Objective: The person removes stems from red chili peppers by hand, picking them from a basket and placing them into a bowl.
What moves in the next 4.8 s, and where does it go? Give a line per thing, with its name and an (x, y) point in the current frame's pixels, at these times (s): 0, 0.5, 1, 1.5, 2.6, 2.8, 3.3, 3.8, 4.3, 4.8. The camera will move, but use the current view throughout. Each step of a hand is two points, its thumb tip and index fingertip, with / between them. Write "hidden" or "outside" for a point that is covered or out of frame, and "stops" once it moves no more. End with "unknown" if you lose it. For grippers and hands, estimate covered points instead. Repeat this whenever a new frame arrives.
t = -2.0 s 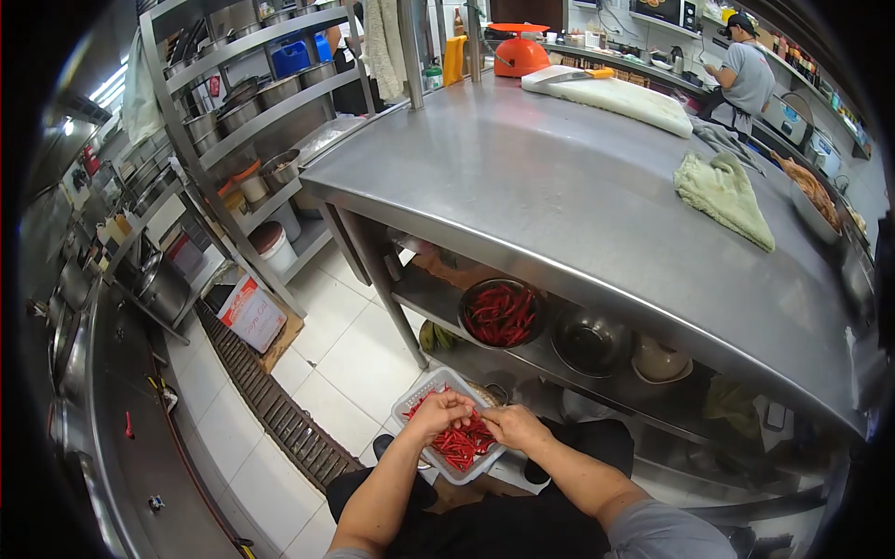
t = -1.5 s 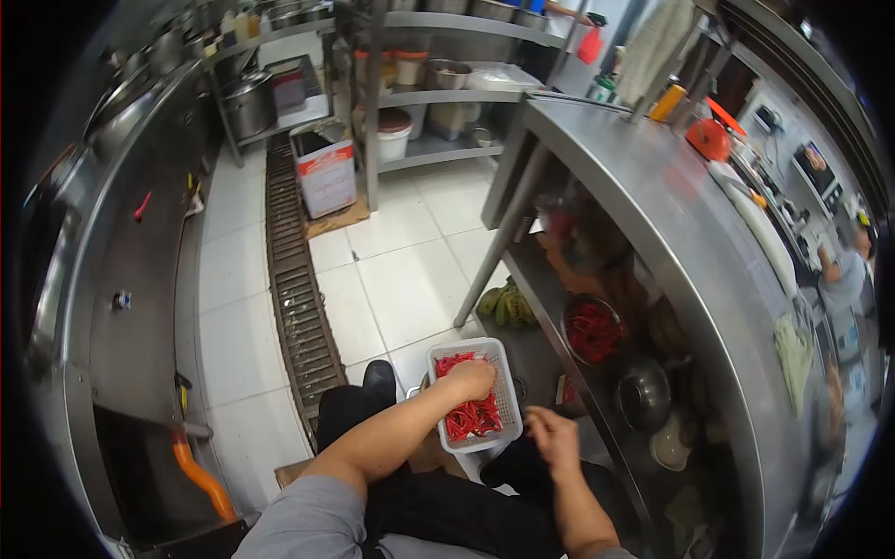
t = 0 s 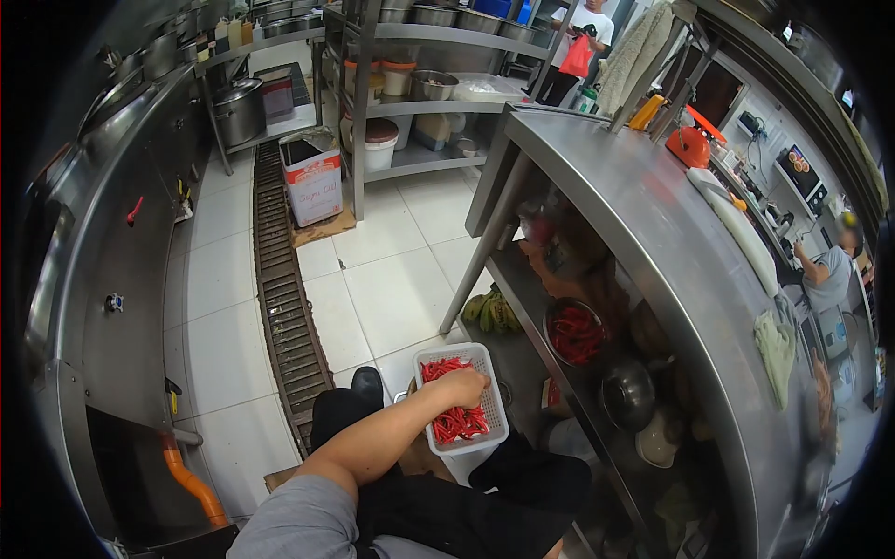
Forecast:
red chili pepper: hidden hidden hidden hidden (539, 365) (526, 379) (522, 391) (504, 389) hidden hidden
left hand: (471, 394)/(483, 384) (481, 396)/(491, 386) (487, 393)/(491, 384) (489, 383)/(496, 372) (529, 375)/(533, 371) (522, 378)/(521, 377) (519, 388)/(516, 384) (508, 383)/(505, 381) (485, 392)/(489, 381) (484, 389)/(487, 376)
right hand: (582, 513)/(559, 515) (595, 520)/(572, 521) (630, 376)/(630, 370) (582, 301)/(582, 294) (551, 357)/(554, 360) (534, 379)/(533, 378) (525, 395)/(522, 392) (537, 415)/(536, 405) (664, 394)/(668, 388) (579, 319)/(585, 311)

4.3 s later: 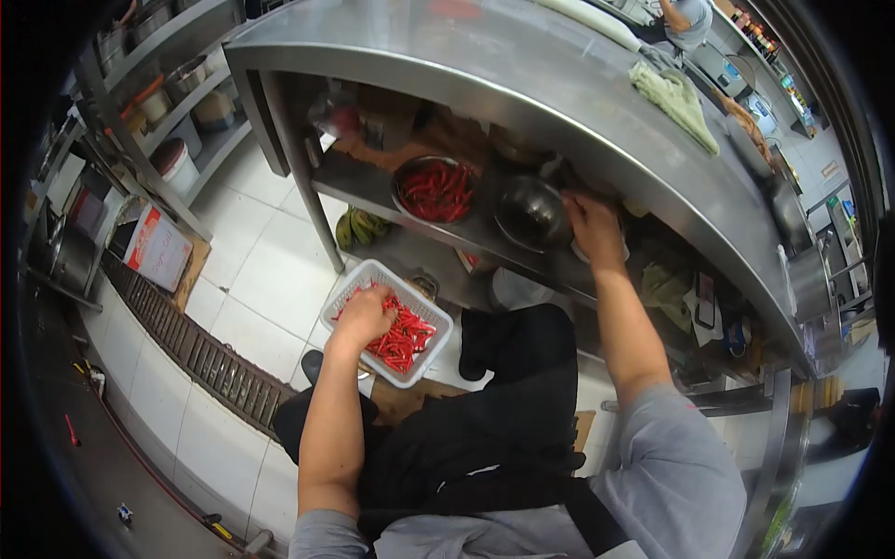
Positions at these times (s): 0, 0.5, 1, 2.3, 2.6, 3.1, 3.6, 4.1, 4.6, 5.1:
left hand: (392, 308)/(389, 293) (389, 306)/(383, 291) (383, 302)/(381, 287) (413, 275)/(413, 274) (420, 275)/(417, 277) (413, 270)/(418, 283) (412, 271)/(416, 271) (407, 265)/(411, 269) stops
right hand: (570, 196)/(570, 187) (423, 178)/(426, 166) (409, 164)/(413, 163) (423, 273)/(423, 276) (430, 280)/(427, 282) (422, 294)/(417, 297) (435, 272)/(430, 273) (433, 279)/(429, 278) stops

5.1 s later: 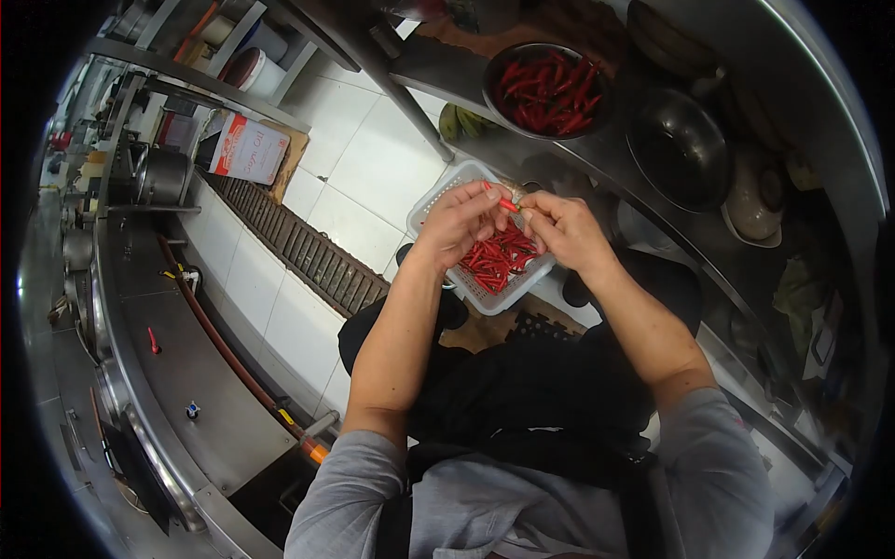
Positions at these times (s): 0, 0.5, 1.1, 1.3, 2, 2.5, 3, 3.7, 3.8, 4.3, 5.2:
red chili pepper: hidden hidden hidden hidden hidden hidden (504, 180) (483, 203) (486, 205) (488, 215) hidden
left hand: (496, 188)/(507, 194) (472, 204)/(467, 193) (496, 229)/(493, 207) (498, 246)/(495, 225) (449, 204)/(449, 177) (403, 185)/(400, 163) (466, 208)/(474, 192) (485, 204)/(488, 198) (486, 202)/(491, 197) (491, 209)/(500, 194) (463, 216)/(465, 189)
right hand: (529, 213)/(520, 208) (542, 200)/(537, 192) (549, 192)/(547, 185) (556, 196)/(550, 188) (636, 110)/(638, 96) (583, 85)/(578, 70) (513, 191)/(517, 185) (502, 217)/(498, 215) (504, 220)/(500, 215) (509, 237)/(501, 229) (585, 70)/(576, 47)

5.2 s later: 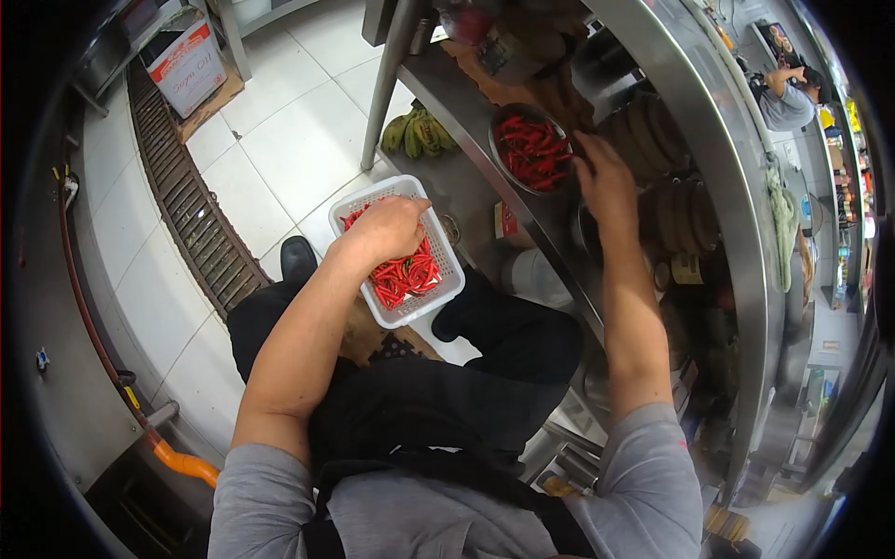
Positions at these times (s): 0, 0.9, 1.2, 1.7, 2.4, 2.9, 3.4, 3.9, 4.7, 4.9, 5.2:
red chili pepper: hidden (554, 160) (587, 169) (476, 232) (480, 257) (476, 264) (463, 263) (461, 260) hidden hidden hidden
left hand: (417, 224)/(423, 200) (416, 225)/(424, 201) (434, 235)/(441, 211) (480, 227)/(484, 223) (476, 267)/(475, 256) (467, 269)/(474, 256) (454, 265)/(452, 260) (455, 265)/(453, 257) (432, 259)/(434, 252) (413, 231)/(422, 224) (410, 217)/(422, 207)
right hand: (584, 153)/(586, 135) (560, 167)/(560, 156) (591, 188)/(588, 187) (491, 239)/(487, 236) (493, 244)/(487, 251) (492, 251)/(486, 261) (475, 268)/(477, 257) (473, 262)/(473, 256) (508, 261)/(502, 258) (630, 245)/(631, 237) (618, 205)/(616, 193)

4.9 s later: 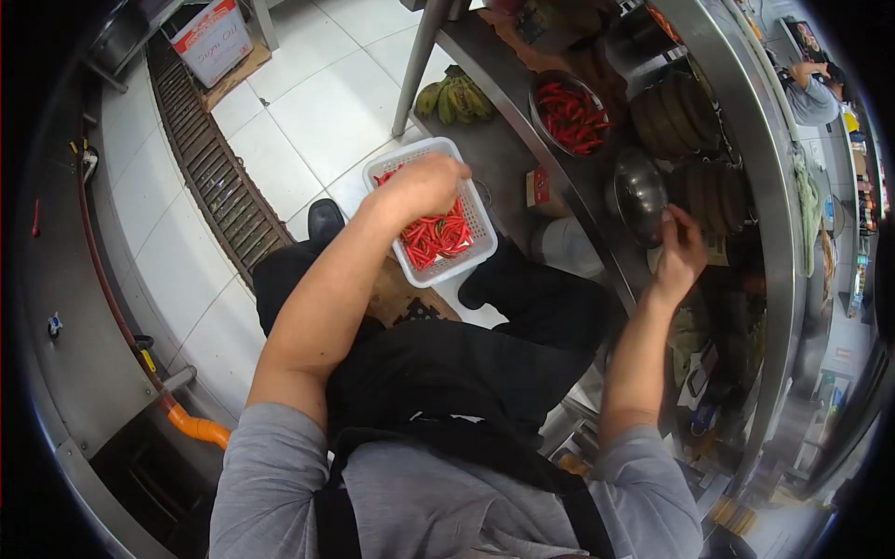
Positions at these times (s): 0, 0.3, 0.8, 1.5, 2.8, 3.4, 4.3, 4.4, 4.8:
red chili pepper: hidden hidden (572, 116) (514, 185) hidden hidden hidden hidden hidden
left hand: (451, 186)/(460, 180) (449, 172)/(461, 163) (451, 171)/(463, 159) (512, 164)/(515, 170) (573, 130)/(578, 112) (626, 138)/(638, 118) (614, 116)/(616, 105) (614, 119)/(617, 110) (602, 107)/(605, 98)
right hand: (665, 212)/(665, 205) (654, 171)/(652, 160) (576, 118)/(583, 120) (523, 195)/(516, 192) (538, 264)/(536, 256) (540, 255)/(537, 251) (533, 251)/(529, 243) stops

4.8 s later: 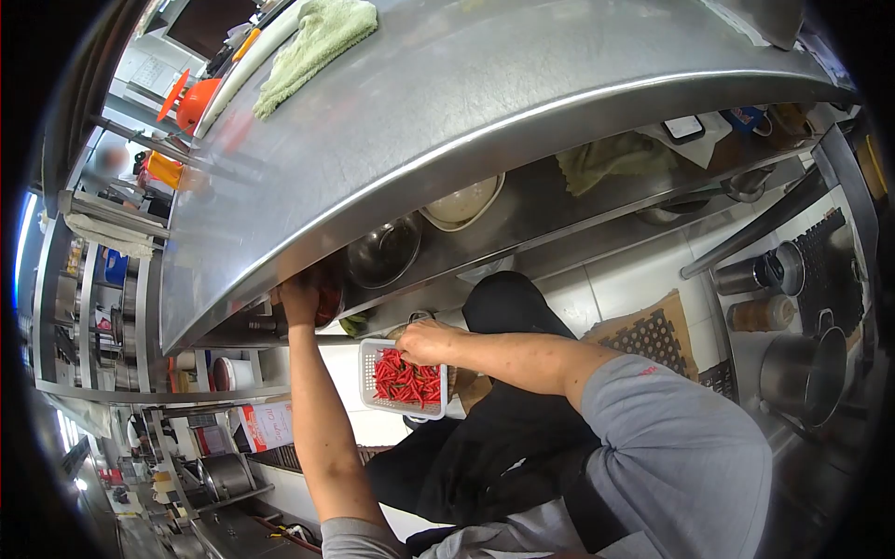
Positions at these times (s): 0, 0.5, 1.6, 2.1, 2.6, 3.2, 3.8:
left hand: (311, 265)/(306, 259) (327, 271)/(325, 267) (305, 280)/(300, 274) (295, 288)/(287, 277) (291, 293)/(283, 280) (337, 346)/(332, 337) (357, 360)/(355, 351)
right hand: (407, 354)/(408, 349) (409, 355)/(408, 350) (409, 355)/(410, 350) (408, 351)/(411, 347) (418, 350)/(421, 344) (411, 354)/(417, 347) (378, 362)/(379, 355)

